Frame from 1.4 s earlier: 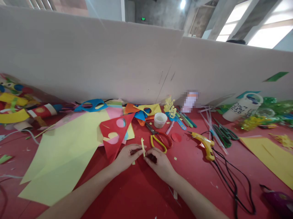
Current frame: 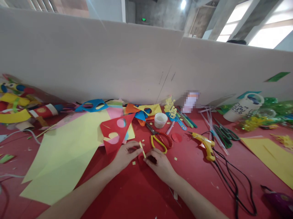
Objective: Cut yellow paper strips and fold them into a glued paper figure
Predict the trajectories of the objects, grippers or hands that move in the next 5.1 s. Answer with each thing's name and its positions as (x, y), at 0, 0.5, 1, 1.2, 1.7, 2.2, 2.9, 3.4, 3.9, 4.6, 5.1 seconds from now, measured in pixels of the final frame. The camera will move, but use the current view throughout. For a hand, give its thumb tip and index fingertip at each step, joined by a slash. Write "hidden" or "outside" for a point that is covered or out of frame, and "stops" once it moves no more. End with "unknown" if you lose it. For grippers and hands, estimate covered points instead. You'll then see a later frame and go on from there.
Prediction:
thin folded yellow paper stick: (142, 150) (142, 152) (141, 150) (142, 150) (143, 150) (142, 149) (142, 148) (139, 147) (138, 143) stops
scissors with yellow and red handles: (158, 138) (158, 138) (158, 138) (156, 137) (166, 149) (174, 150) (186, 151) stops
yellow hot glue gun: (206, 144) (206, 144) (206, 144) (206, 144) (206, 144) (206, 144) (205, 143) (219, 127) (157, 157) stops
right hand: (146, 158)/(145, 159) (146, 159)/(144, 160) (148, 155)/(147, 149) (158, 146)/(158, 138) (176, 158)/(170, 149) unknown

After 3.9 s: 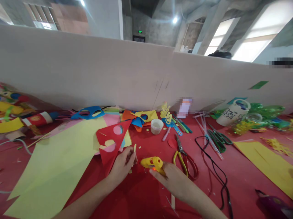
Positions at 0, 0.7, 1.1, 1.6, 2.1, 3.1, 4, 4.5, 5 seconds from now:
thin folded yellow paper stick: (135, 151) (136, 151) (135, 151) (135, 150) (135, 152) (145, 157) (143, 161) stops
yellow hot glue gun: (153, 164) (154, 166) (154, 164) (213, 139) (207, 143) (198, 149) stops
left hand: (136, 153)/(135, 158) (136, 153)/(135, 159) (136, 153)/(135, 158) (136, 153)/(136, 156) (135, 153)/(136, 155) (136, 155)/(140, 158) (137, 156)/(141, 159) (143, 159)/(143, 161) (144, 160)/(143, 162)
right hand: (152, 169)/(155, 174) (152, 170)/(157, 178) (154, 168)/(159, 175) (202, 143)/(207, 146) unknown

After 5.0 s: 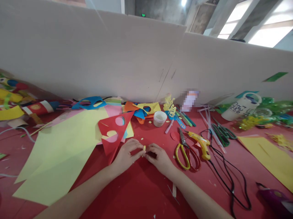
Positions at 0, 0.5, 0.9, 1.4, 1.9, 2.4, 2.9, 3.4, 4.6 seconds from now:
thin folded yellow paper stick: (144, 150) (145, 149) (144, 151) (153, 141) stops
left hand: (146, 151)/(145, 153) (145, 153)/(144, 152) (139, 146)/(144, 151) (138, 143)/(141, 143) (145, 157)/(149, 151) stops
right hand: (144, 154)/(143, 155) (148, 156)/(143, 156) (148, 156)/(143, 155) (152, 144)/(151, 146) (154, 144)/(151, 141) (152, 145)/(150, 144) (154, 144)/(152, 145) (153, 145)/(151, 145) (151, 145)/(151, 146)

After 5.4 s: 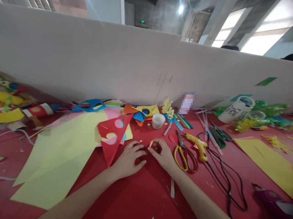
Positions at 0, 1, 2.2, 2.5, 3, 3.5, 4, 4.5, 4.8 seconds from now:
left hand: (144, 162)/(147, 155) (145, 166)/(151, 156) (151, 169)/(151, 156) (156, 178)/(153, 158) (156, 176)/(153, 157) (156, 176)/(154, 156) (151, 159)/(150, 151) (153, 143)/(153, 141) (153, 144)/(153, 141)

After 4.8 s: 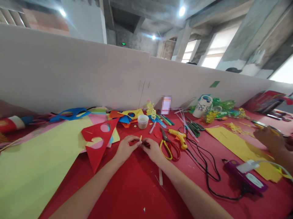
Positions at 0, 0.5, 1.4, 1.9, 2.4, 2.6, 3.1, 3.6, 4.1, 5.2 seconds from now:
left hand: (140, 142)/(140, 141) (139, 141)/(139, 140) (140, 142)/(139, 140) (138, 140)/(138, 141) (140, 143)/(141, 142) (138, 145)/(141, 144) (134, 143)/(139, 145) (134, 143)/(139, 144) (134, 143)/(139, 144) (132, 141)/(136, 139)
right hand: (141, 145)/(140, 144) (141, 146)/(139, 144) (146, 141)/(143, 140) (152, 139)/(149, 135) (143, 142)/(142, 139) (142, 143)/(141, 142) (142, 146)/(141, 145) (143, 146)/(141, 146) (143, 148)/(141, 145) (143, 143)/(142, 143)

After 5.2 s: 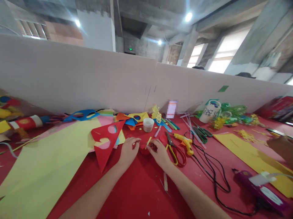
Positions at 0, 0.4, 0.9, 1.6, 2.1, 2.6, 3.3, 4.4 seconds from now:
narrow pale yellow paper sheet: (52, 185) (47, 181) (56, 173) (119, 175) (119, 163) (117, 173) (119, 170) (121, 168)
small red paper disc: (145, 149) (145, 145) (147, 144) stops
left hand: (138, 143)/(142, 141) (102, 132)/(102, 122) (70, 139)/(69, 124) (132, 169)/(138, 143) (131, 178)/(140, 173) (130, 187)/(131, 185) (125, 183)/(122, 188) (120, 183)/(118, 189)
right hand: (149, 145)/(148, 145) (149, 142)/(149, 140) (154, 147)/(156, 141) (154, 157)/(154, 161) (153, 162)/(152, 161) (152, 171)/(153, 169) (156, 174)/(158, 177) (157, 172)/(161, 176)

